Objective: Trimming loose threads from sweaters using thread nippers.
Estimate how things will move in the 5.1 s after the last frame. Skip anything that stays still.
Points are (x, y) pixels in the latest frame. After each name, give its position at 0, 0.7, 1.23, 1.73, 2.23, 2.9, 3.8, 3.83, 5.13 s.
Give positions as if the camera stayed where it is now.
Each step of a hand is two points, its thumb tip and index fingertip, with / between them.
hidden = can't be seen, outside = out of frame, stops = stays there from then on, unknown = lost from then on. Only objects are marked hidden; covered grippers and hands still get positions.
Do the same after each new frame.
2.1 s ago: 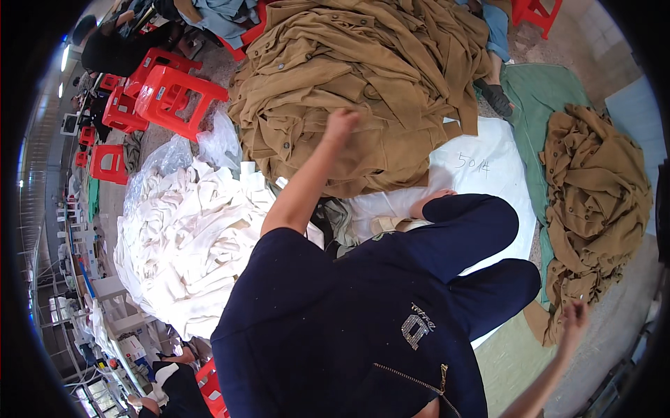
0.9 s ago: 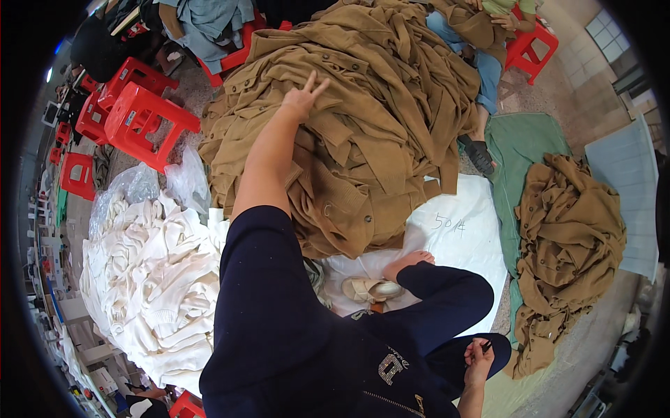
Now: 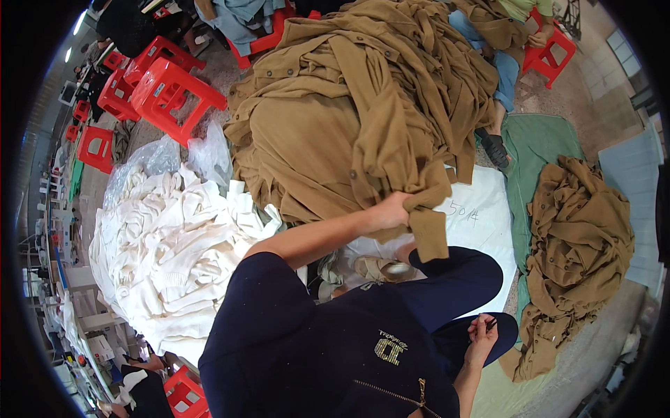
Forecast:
black thread nippers: (490, 324) (495, 340) (492, 336) (491, 328) (492, 358) (500, 330) (581, 294) (583, 308) (508, 335)
brown buttoned cardigan: (385, 157) (394, 173) (386, 152) (395, 148) (408, 209) (417, 216) (495, 276) (500, 279) (465, 283)
left hand: (416, 224)/(426, 211) (372, 119)/(381, 98) (356, 81)/(359, 77) (394, 198)/(401, 191) (421, 266)/(431, 251) (427, 112)/(426, 113) unknown
right hand: (482, 317)/(480, 317) (491, 330)/(488, 329) (485, 328)/(483, 328) (483, 318)/(482, 318) (488, 348)/(487, 345) (489, 317)/(490, 313) (581, 279)/(584, 275) (586, 290)/(589, 286) (507, 335)/(510, 331)

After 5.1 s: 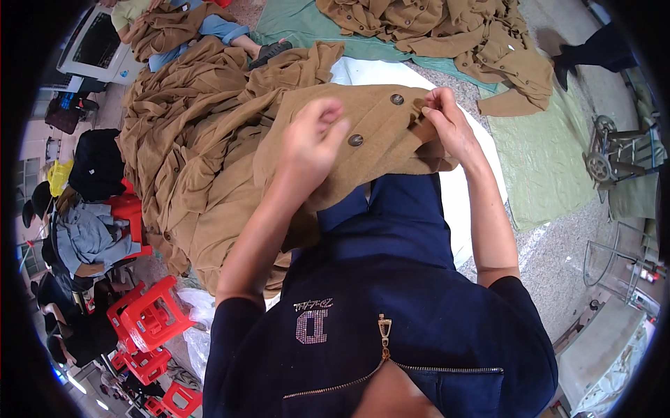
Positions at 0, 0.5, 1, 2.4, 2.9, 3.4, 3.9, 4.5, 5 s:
black thread nippers: (430, 107) (424, 102) (422, 104) hidden hidden hidden hidden hidden (399, 178)
brown buttoned cardigan: (361, 136) (377, 138) (377, 139) (335, 149) (338, 167) (358, 161) (380, 181) (384, 181) (349, 161)
left hand: (344, 126)/(337, 110) (401, 102)/(401, 94) (399, 101)/(400, 94) (305, 216)/(314, 198) (348, 264)/(364, 249) (291, 130)/(294, 131) (309, 293)/(313, 276) (297, 117)/(290, 120) (229, 153)/(232, 151)
right hand: (425, 108)/(429, 102) (425, 108)/(431, 101) (422, 107)/(426, 102) (399, 117)/(404, 120) (406, 152)/(420, 153) (429, 119)/(453, 111) (553, 125)/(551, 118) (572, 120)/(562, 109) (410, 185)/(407, 177)

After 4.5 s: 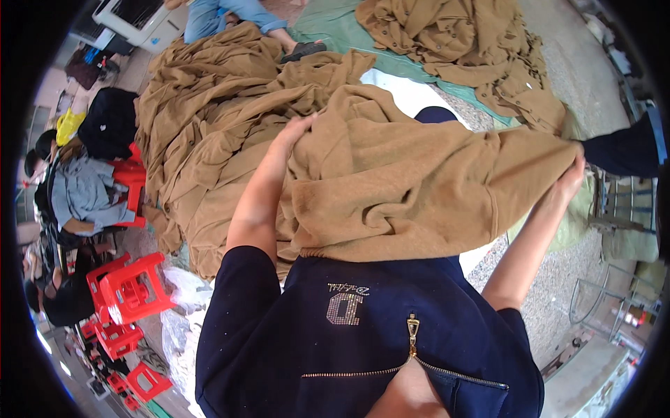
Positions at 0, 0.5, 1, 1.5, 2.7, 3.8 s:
black thread nippers: hidden (431, 182) (443, 183) (439, 174) (394, 243) (425, 188)
brown buttoned cardigan: (408, 188) (398, 152) (408, 161) (407, 163) (420, 151) (410, 128)
left hand: (339, 111)/(331, 113) (296, 108)/(297, 108) (363, 172)/(376, 164) (380, 138)/(380, 118) (372, 126)/(372, 119) (412, 150)/(409, 150)
right hand: (583, 171)/(576, 160) (439, 191)/(438, 183) (457, 187)/(456, 170) (445, 178)/(451, 170) (404, 225)/(398, 214) (428, 167)/(428, 160)

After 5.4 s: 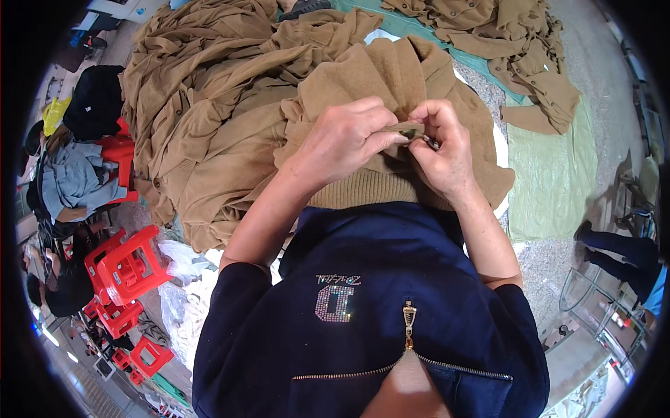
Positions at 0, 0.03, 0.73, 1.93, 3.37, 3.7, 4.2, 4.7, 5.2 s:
black thread nippers: (430, 142) (429, 143) (431, 145) (482, 164) (441, 101) (445, 112) (442, 172) (450, 237) (420, 203)
brown buttoned cardigan: (393, 110) (393, 110) (397, 108) (395, 130) (399, 137) (404, 142) (400, 132) (417, 127) (408, 114)
left hand: (397, 142)/(390, 126) (398, 143)/(391, 127) (397, 152)/(397, 127) (342, 142)/(334, 142) (406, 116)/(398, 103) (411, 105)/(402, 100) (318, 145)/(314, 140) (386, 141)/(385, 134) (407, 168)/(408, 140)
right hand: (410, 140)/(417, 127) (409, 142)/(416, 127) (412, 141)/(421, 134) (473, 168)/(474, 156) (422, 111)/(426, 104) (427, 108)/(433, 107) (447, 181)/(450, 166) (446, 185)/(453, 173) (419, 167)/(423, 158)

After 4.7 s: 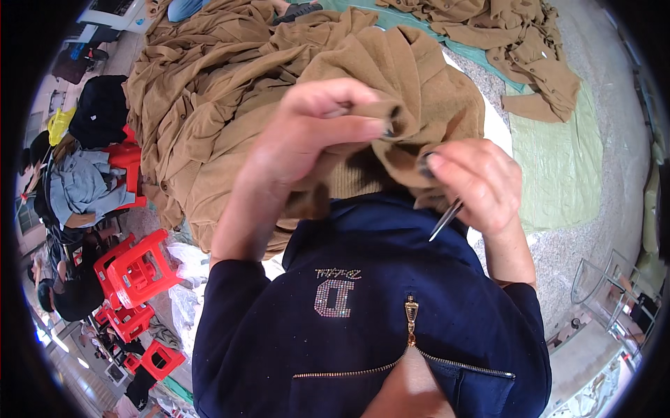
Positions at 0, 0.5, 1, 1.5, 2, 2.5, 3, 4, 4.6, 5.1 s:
black thread nippers: (446, 218) (413, 186) (426, 145) (440, 130) (443, 92) (433, 95) (473, 179) (451, 175) (445, 141) (452, 134)
brown buttoned cardigan: (403, 110) (395, 101) (390, 99) (391, 112) (388, 126) (387, 132) (391, 124) (399, 90) (392, 89) (392, 88)
left hand: (374, 126)/(373, 120) (397, 152)/(397, 125) (390, 145)/(382, 130) (394, 132)/(377, 118) (410, 88)/(388, 85) (408, 82)/(394, 77) (307, 107)/(302, 103) (416, 108)/(418, 98) (412, 144)/(419, 115) (401, 139)/(418, 121)
right hand: (438, 167)/(442, 152) (411, 151)/(412, 141) (399, 140)/(411, 129) (408, 128)/(418, 121) (423, 94)/(424, 81) (426, 99)/(422, 76) (467, 152)/(469, 141) (435, 132)/(441, 115) (417, 135)/(427, 112) (419, 134)/(434, 126)

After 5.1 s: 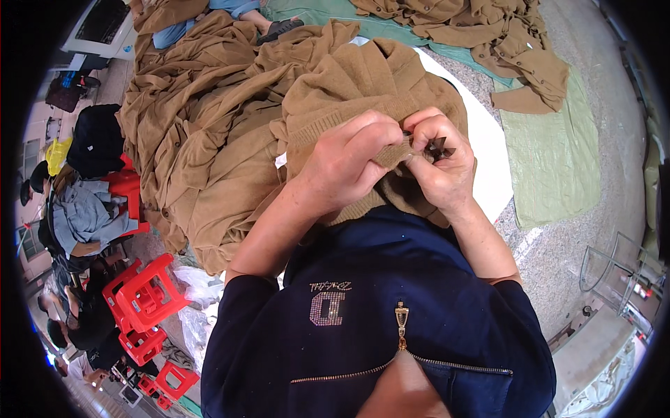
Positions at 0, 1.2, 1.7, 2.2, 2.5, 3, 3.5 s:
black thread nippers: (437, 148) (438, 144) (457, 136) (471, 131) (478, 128) (427, 100) hidden
brown buttoned cardigan: (375, 104) (378, 110) (503, 88) (563, 88) (538, 86) stops
brown buttoned cardigan: hidden hidden (247, 145) (247, 145) (247, 151) (230, 155) (139, 229)
left hand: (385, 158)/(400, 140) (396, 181)/(394, 157) (261, 151)/(253, 141) (222, 128)/(208, 115) (246, 151)/(238, 145) (219, 119)/(224, 99) (64, 150)/(78, 72)
right hand: (404, 151)/(417, 142) (422, 157)/(413, 140) unknown

